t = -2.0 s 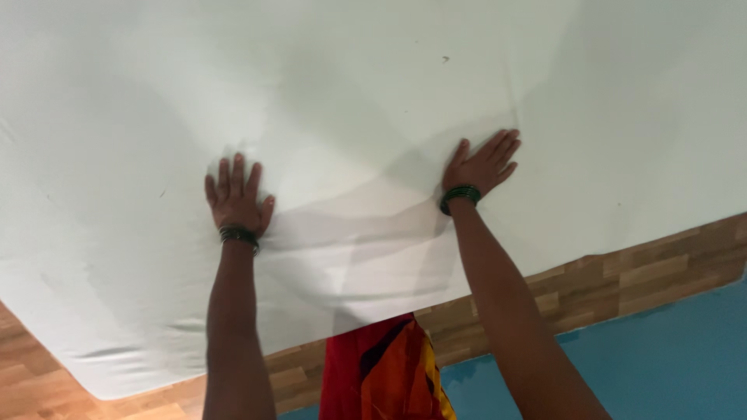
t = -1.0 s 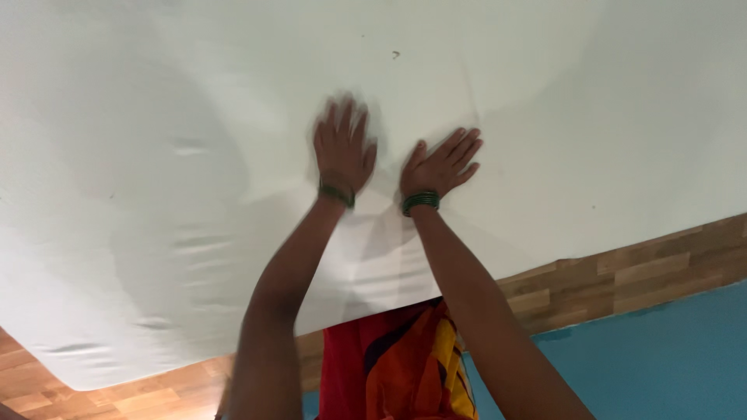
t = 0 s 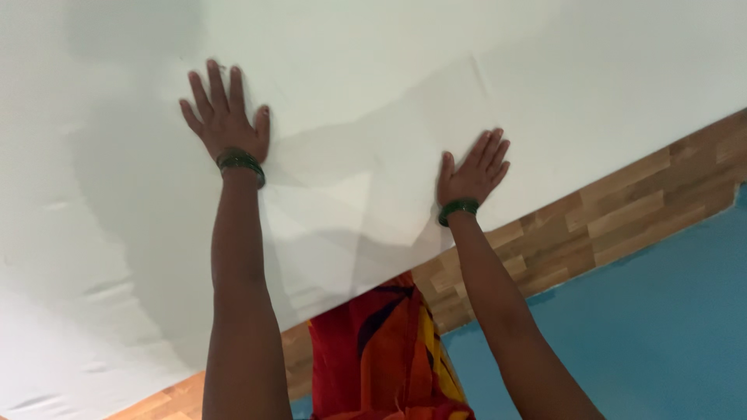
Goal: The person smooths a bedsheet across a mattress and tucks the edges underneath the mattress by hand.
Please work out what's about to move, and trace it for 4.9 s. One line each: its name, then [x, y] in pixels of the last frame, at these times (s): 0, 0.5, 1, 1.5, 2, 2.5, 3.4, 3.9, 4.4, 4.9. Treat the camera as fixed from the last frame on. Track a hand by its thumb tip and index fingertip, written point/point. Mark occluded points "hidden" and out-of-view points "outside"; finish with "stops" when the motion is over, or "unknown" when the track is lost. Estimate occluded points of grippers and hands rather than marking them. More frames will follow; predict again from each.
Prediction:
white bedsheet: [298, 146] [297, 158] [299, 155] [298, 144] [307, 163] [343, 164] [366, 183] [364, 188] [389, 172] [409, 160]
left hand: [262, 108]/[233, 68] [385, 208]/[378, 168] [392, 218]/[382, 178] [403, 234]/[404, 203] [400, 230]/[401, 200] [396, 221]/[398, 189] [387, 222]/[368, 189] [361, 213]/[366, 210] [339, 213]/[346, 211] [340, 214]/[343, 211]
right hand: [448, 151]/[492, 130] [441, 145]/[482, 127] [439, 148]/[478, 127] [408, 197]/[397, 170] [407, 192]/[396, 166] [401, 183]/[390, 157] [412, 206]/[384, 179] [416, 185]/[390, 185] [451, 206]/[440, 187] [446, 203]/[442, 186]

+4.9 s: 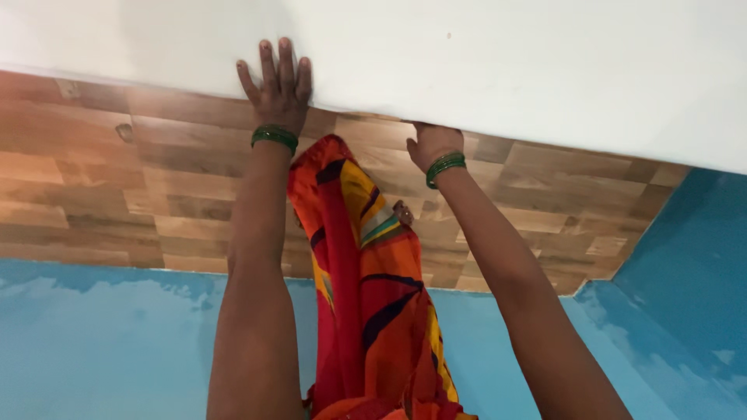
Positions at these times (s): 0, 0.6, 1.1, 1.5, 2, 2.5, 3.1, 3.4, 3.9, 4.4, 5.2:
white bedsheet: [409, 61] [394, 48] [384, 60] [399, 62] [405, 62] [406, 68] [418, 60] [430, 49] [379, 53] [381, 58] [366, 56]
left hand: [286, 74]/[299, 62] [380, 149]/[380, 117] [368, 146]/[384, 113] [361, 138]/[379, 101] [369, 134]/[364, 105] [387, 124]/[387, 125] [378, 121]/[377, 118] [376, 131]/[375, 126] [385, 141]/[386, 136] [356, 146]/[361, 112] [350, 126]/[353, 109]
right hand: [412, 143]/[416, 124] [410, 146]/[405, 113] [407, 154]/[404, 119] [398, 145]/[397, 109] [431, 133]/[420, 110] [412, 138]/[407, 105] [460, 148]/[469, 115] [467, 146]/[466, 124] [461, 140]/[485, 119] [392, 154]/[387, 120] [384, 143]/[383, 132]

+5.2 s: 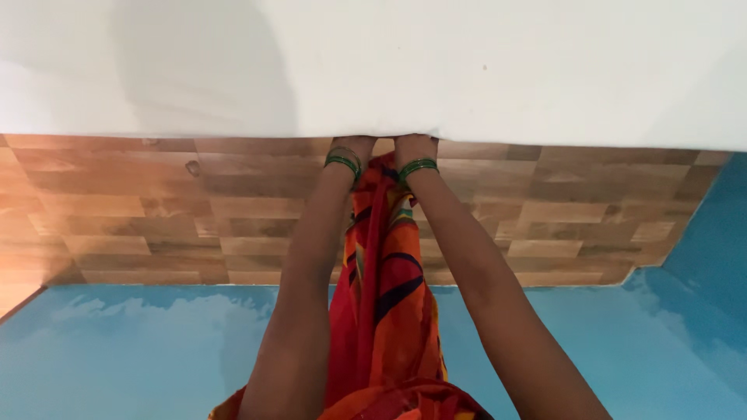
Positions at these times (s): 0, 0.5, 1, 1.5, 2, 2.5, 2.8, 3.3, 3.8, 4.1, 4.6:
white bedsheet: [379, 70] [320, 80] [279, 77] [265, 77] [252, 72] [202, 74] [186, 74] [190, 77] [180, 76] [170, 73] [156, 73]
left hand: [369, 136]/[371, 120] [347, 150]/[370, 123] [316, 162]/[321, 137] [281, 173]/[298, 144] [290, 135]/[296, 118] [275, 154]/[293, 129] [189, 159]/[194, 129] [184, 153]/[189, 150] [185, 149]/[193, 131] [172, 146]/[178, 129] [128, 142]/[109, 118]
right hand: [403, 149]/[401, 139] [398, 147]/[402, 142] [379, 150]/[395, 138] [321, 167]/[318, 143] [313, 144]/[320, 134] [293, 153]/[316, 126] [224, 165]/[225, 134] [232, 166]/[233, 149] [223, 159]/[227, 145] [212, 159]/[217, 129] [178, 153]/[175, 131]

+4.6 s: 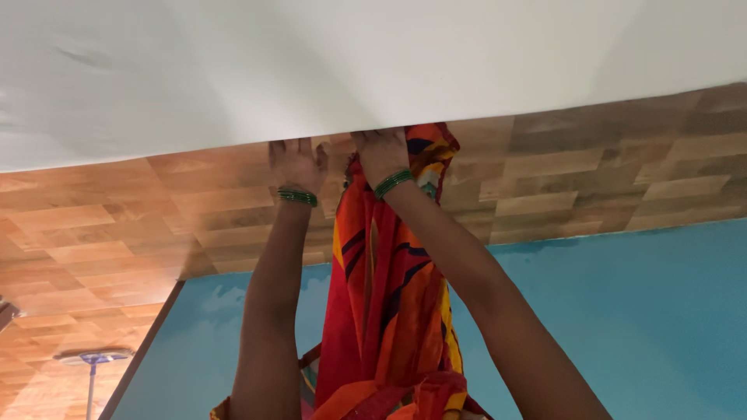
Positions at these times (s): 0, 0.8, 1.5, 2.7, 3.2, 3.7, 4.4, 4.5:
white bedsheet: [338, 65] [340, 44] [323, 37] [310, 17] outside outside outside outside
left hand: [320, 144]/[303, 122] [365, 140]/[339, 111] [444, 134]/[441, 122] [427, 145]/[426, 115] [432, 164]/[431, 110] [433, 147]/[438, 104] [484, 50]/outside [479, 53]/outside
right hand: [363, 146]/[356, 124] [418, 143]/[435, 105] [489, 122]/[498, 92] [498, 125]/[523, 94] [488, 109]/[502, 90] [490, 100]/[513, 76] [548, 34]/[603, 19] [568, 40]/[623, 35]

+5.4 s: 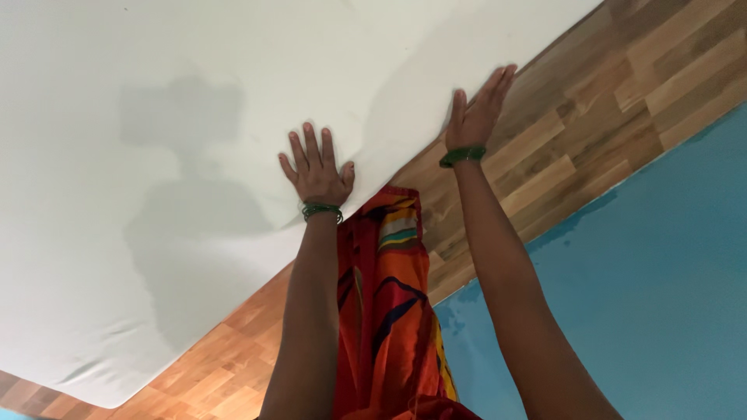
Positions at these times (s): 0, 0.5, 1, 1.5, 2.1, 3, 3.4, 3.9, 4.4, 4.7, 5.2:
white bedsheet: [222, 146] [236, 148] [230, 166] [226, 159] [214, 164] [212, 161] [192, 165] [164, 169] [163, 164] [160, 163] [156, 164]
left hand: [347, 158]/[324, 128] [349, 153]/[325, 123] [352, 150]/[329, 119] [378, 123]/[355, 89] [374, 197]/[365, 164] [364, 202]/[363, 163] [366, 207]/[373, 180] [319, 201]/[304, 167] [307, 214]/[307, 214] [309, 215]/[306, 218] [284, 217]/[281, 223]
right hand: [459, 88]/[507, 66] [472, 116]/[477, 82] [433, 146]/[444, 118] [418, 153]/[417, 128] [418, 137]/[433, 102] [381, 173]/[390, 141] [387, 166]/[394, 141] [350, 204]/[354, 185] [341, 183]/[344, 193] [343, 186]/[346, 196] [315, 193]/[316, 195]

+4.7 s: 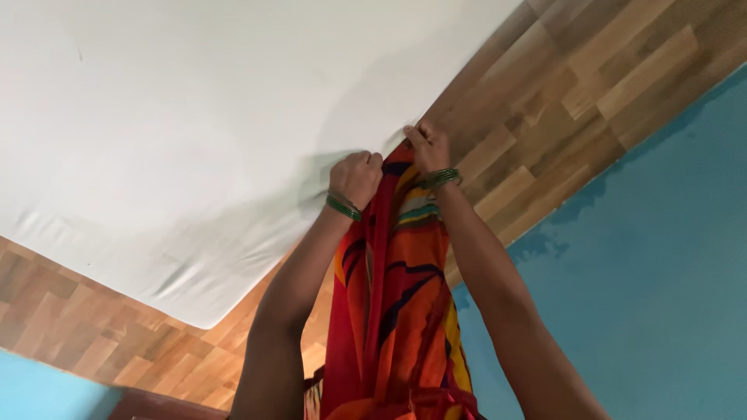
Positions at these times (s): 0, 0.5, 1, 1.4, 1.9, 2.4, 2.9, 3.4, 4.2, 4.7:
white bedsheet: [216, 123] [213, 124] [219, 127] [228, 132] [231, 129] [232, 122] [229, 127] [226, 124] [220, 121] [221, 116]
left hand: [374, 163]/[372, 167] [349, 168]/[346, 174] [380, 202]/[371, 171] [376, 188]/[357, 156] [380, 181]/[358, 146] [384, 183]/[359, 132] [386, 181]/[369, 128] [392, 160]/[378, 105] [366, 196]/[344, 157] [365, 195]/[355, 162]
right hand: [408, 127]/[412, 139] [377, 139]/[379, 141] [399, 153]/[391, 138] [398, 137]/[397, 131] [390, 141]/[381, 126] [385, 131]/[383, 120] [398, 134]/[391, 118] [389, 117]/[390, 96] [389, 140]/[386, 125] [375, 164]/[373, 154]

